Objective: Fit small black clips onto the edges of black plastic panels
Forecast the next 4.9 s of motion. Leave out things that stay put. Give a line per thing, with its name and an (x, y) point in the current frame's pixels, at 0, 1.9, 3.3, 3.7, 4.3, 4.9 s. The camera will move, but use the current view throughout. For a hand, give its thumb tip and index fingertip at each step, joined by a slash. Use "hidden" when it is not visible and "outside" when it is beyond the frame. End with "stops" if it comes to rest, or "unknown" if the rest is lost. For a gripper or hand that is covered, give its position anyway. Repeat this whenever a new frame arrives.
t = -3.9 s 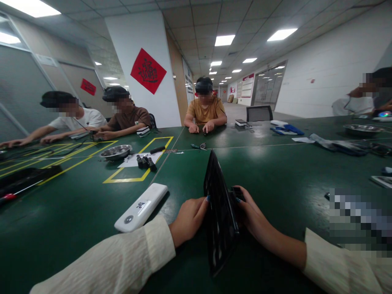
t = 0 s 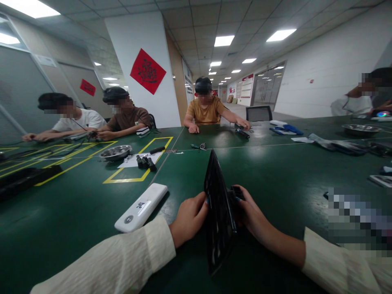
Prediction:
glossy black plastic panel: (219, 212) (211, 211) (209, 228) (210, 227) (210, 227) (205, 215)
black plastic clip bracket: hidden (229, 200) (230, 197) (221, 197) (214, 197) (206, 188)
left hand: (209, 200)/(209, 210) (209, 199)/(208, 213) (204, 205)/(199, 201) (175, 188)/(174, 188) (179, 202)/(178, 190) (192, 193)/(181, 191)

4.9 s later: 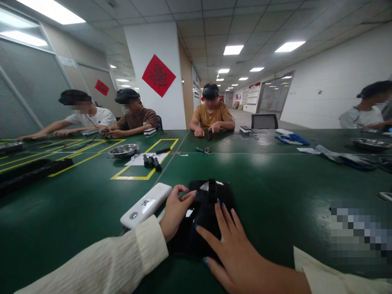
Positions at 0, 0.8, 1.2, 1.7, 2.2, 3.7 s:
glossy black plastic panel: (208, 217) (208, 213) (211, 211) (210, 211) (233, 198) (311, 180)
black plastic clip bracket: (213, 192) (213, 192) (213, 192) (213, 192) (238, 180) (312, 166)
right hand: (209, 269)/(196, 230) (203, 259)/(189, 234) (207, 262)/(183, 253) (205, 263)/(181, 252) (224, 229)/(207, 213) (286, 178)/(284, 173)

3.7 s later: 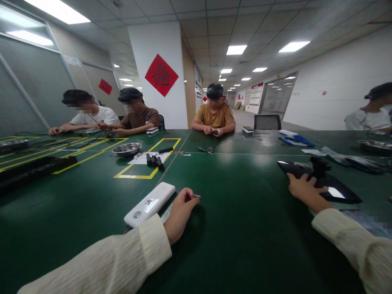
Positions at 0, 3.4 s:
glossy black plastic panel: (318, 182) (332, 183)
black plastic clip bracket: (318, 168) (288, 158)
left hand: (199, 199)/(193, 198) (190, 199)/(185, 191)
right hand: (292, 179)/(289, 175) (280, 161)/(279, 156)

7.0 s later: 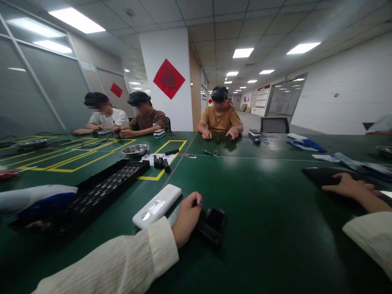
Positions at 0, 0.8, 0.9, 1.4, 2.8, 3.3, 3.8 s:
glossy black plastic panel: hidden (261, 208) (259, 208) (255, 216) (250, 230) stops

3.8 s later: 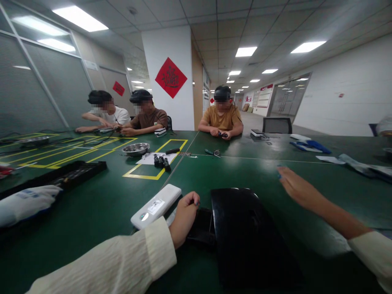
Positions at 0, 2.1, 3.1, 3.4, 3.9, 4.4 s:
black plastic clip bracket: (202, 226) (237, 284) (250, 201) stops
right hand: (279, 178)/(274, 171) (238, 288)/(203, 230) (255, 197)/(243, 175) (260, 202)/(245, 175) (252, 203)/(242, 183) (258, 201)/(246, 182)

